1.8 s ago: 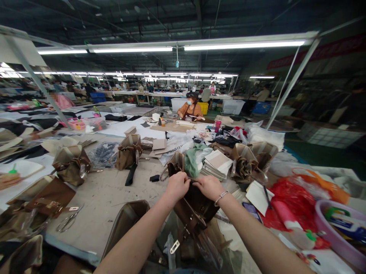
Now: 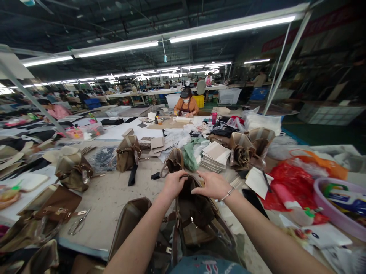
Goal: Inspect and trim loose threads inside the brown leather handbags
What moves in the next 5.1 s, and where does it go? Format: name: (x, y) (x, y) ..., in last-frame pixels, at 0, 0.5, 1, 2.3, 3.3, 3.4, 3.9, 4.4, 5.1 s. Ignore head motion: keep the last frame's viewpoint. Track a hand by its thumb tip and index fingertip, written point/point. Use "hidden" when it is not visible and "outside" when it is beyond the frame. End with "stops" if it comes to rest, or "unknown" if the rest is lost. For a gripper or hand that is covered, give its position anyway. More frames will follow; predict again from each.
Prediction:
brown leather handbag: (197, 209) (197, 207) (201, 203) (201, 202) stops
left hand: (186, 178)/(189, 175) (187, 176)/(190, 173) (189, 175)/(197, 172) (196, 172)/(194, 173) (198, 169)/(197, 170) (198, 169)/(197, 170) (199, 170)/(198, 170) (199, 170)/(197, 170) (196, 173)/(198, 170)
right hand: (192, 192)/(197, 175) (205, 192)/(207, 190) (210, 186)/(208, 174) (212, 182)/(212, 183) (207, 180)/(212, 180) (206, 177)/(212, 181) (203, 179)/(213, 179) (202, 174)/(211, 179) (201, 173)/(206, 176)

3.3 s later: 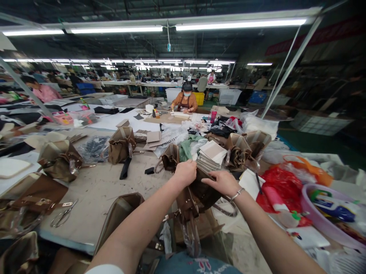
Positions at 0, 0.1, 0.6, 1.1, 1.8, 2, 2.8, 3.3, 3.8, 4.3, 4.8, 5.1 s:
left hand: (196, 167)/(194, 168) (195, 168)/(194, 168) (197, 168)/(195, 169) (197, 168)/(195, 169) (194, 172)/(196, 168) (188, 175)/(188, 164) (191, 172)/(192, 172) (196, 173)/(196, 171) (198, 171)/(194, 172) (197, 172)/(194, 171) (189, 173)/(189, 173) (188, 172)/(188, 173)
right hand: (204, 179)/(209, 180) (203, 176)/(209, 181) (200, 178)/(210, 179) (199, 173)/(207, 179) (199, 171)/(203, 175) (198, 171)/(203, 175) (200, 176)/(205, 176) (201, 172)/(204, 176) (200, 174)/(200, 171) (200, 170)/(199, 171) (201, 170)/(201, 173) (199, 170)/(200, 174)

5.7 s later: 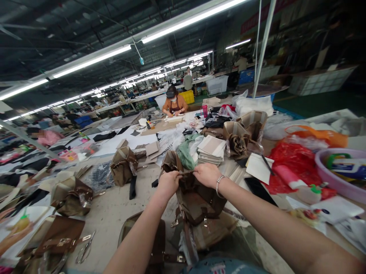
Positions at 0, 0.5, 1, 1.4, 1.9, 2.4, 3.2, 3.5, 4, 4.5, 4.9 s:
left hand: (180, 176)/(180, 176) (181, 175)/(182, 177) (182, 177)/(183, 173) (183, 174)/(184, 174) (182, 176)/(184, 173) (183, 178)/(183, 173) (198, 177)/(201, 175) (197, 172)/(194, 174) (198, 174)/(197, 174) (205, 176)/(205, 171) (202, 172)/(199, 176)
right hand: (195, 172)/(198, 176) (193, 174)/(191, 170) (188, 173)/(190, 174) (187, 172)/(191, 174) (186, 173)/(188, 174) (189, 172)/(194, 173) (212, 192)/(210, 174) (215, 180)/(218, 185) (208, 174)/(211, 175) (208, 175)/(211, 176) (226, 187)/(219, 169)

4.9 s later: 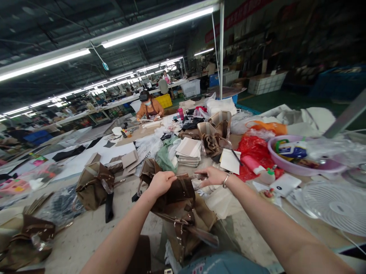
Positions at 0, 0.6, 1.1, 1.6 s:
brown leather handbag: (180, 209) (182, 212) (180, 214) (179, 216)
left hand: (177, 178)/(175, 183) (182, 184)/(180, 184) (173, 179)/(170, 174) (196, 267)/(192, 238)
right hand: (199, 187)/(193, 172) (205, 185)/(204, 185) (205, 187)/(204, 190) (203, 207)/(197, 198)

